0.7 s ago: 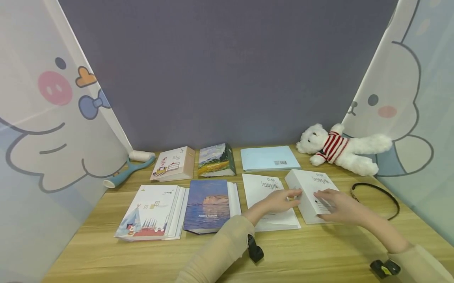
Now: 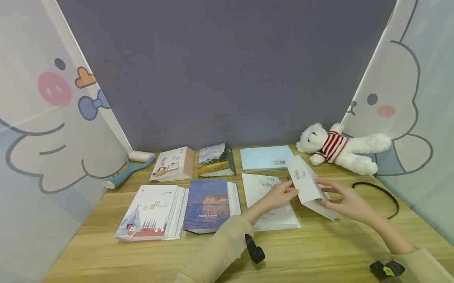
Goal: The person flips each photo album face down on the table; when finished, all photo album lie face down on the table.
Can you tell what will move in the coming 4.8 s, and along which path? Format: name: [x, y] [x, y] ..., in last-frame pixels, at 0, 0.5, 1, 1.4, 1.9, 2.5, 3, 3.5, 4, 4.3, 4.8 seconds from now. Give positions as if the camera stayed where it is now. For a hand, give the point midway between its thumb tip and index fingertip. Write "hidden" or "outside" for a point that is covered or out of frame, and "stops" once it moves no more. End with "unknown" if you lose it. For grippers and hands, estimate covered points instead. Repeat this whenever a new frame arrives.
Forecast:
thick white photo album: [312, 187] [313, 184] [315, 182] [318, 181] [324, 183] [325, 186] [324, 188] [320, 191] stops
left hand: [300, 187] [306, 185] [309, 182] [314, 186] [325, 198] [322, 201] [316, 202] [316, 207] [318, 206] [318, 205] [309, 199]
right hand: [321, 194] [322, 192] [327, 187] [333, 184] [346, 178] [350, 178] [352, 185] [346, 192] [345, 189] [345, 187] [333, 175]

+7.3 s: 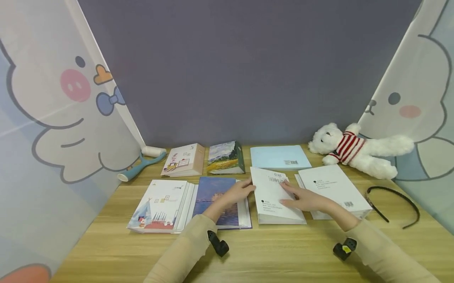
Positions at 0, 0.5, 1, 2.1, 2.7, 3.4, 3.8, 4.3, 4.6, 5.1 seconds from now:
white photo album: [277, 195] [272, 192] [269, 187] [288, 185] [277, 192] stops
left hand: [256, 182] [255, 174] [251, 171] [275, 181] [263, 188] [263, 196] [263, 194] [262, 192] [262, 192] [259, 188]
right hand: [282, 194] [273, 188] [271, 177] [293, 175] [294, 186] [296, 194] [295, 192] [295, 192] [295, 192] [292, 185]

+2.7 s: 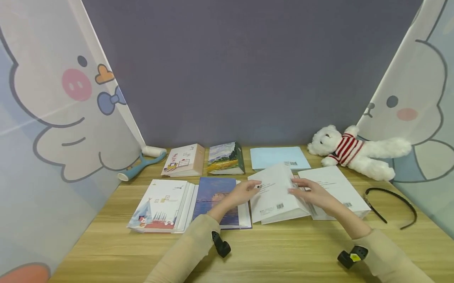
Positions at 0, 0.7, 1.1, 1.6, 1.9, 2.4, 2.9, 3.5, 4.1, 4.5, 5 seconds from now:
purple seascape photo album: [220, 203] [220, 203] [220, 203] [220, 203] [220, 203] [220, 203] [220, 203] [220, 203] [221, 203] [219, 200] [208, 192]
left hand: [263, 188] [263, 196] [263, 194] [262, 193] [262, 192] [259, 188] [239, 182] [211, 183] [199, 192] [197, 187] [189, 176]
right hand: [293, 187] [295, 195] [295, 193] [295, 193] [295, 193] [292, 186] [267, 180] [239, 188] [232, 200] [229, 199] [212, 193]

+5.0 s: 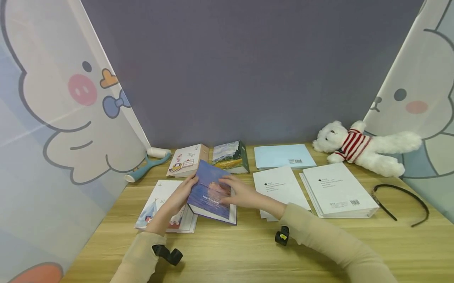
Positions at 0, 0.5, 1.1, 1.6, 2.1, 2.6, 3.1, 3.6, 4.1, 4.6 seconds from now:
purple seascape photo album: [212, 192] [208, 186] [210, 183] [219, 183] [222, 190] [224, 194] stops
left hand: [193, 176] [191, 171] [199, 172] [210, 182] [214, 192] [207, 198] [206, 200] [207, 200] [205, 199] [194, 188]
right hand: [216, 193] [207, 184] [209, 180] [223, 179] [233, 181] [235, 188] [234, 200] [232, 200] [234, 199] [219, 186]

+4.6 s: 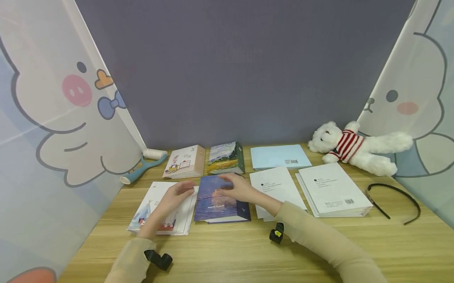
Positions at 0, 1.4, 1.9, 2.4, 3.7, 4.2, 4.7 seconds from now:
white and light blue cartoon photo album: [163, 208] [162, 208] [160, 202] [156, 196] [157, 194] [164, 199] [162, 205]
left hand: [191, 189] [145, 197] [138, 184] [135, 177] [147, 191] [154, 196] [151, 203]
right hand: [216, 187] [169, 212] [170, 206] [160, 203] [161, 183] [172, 187] [176, 197]

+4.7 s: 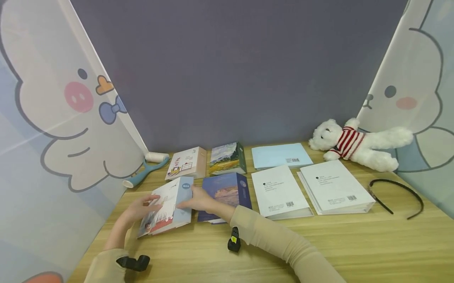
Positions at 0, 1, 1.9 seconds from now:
left hand: [155, 205] [154, 203] [169, 174]
right hand: [179, 198] [179, 200] [239, 157]

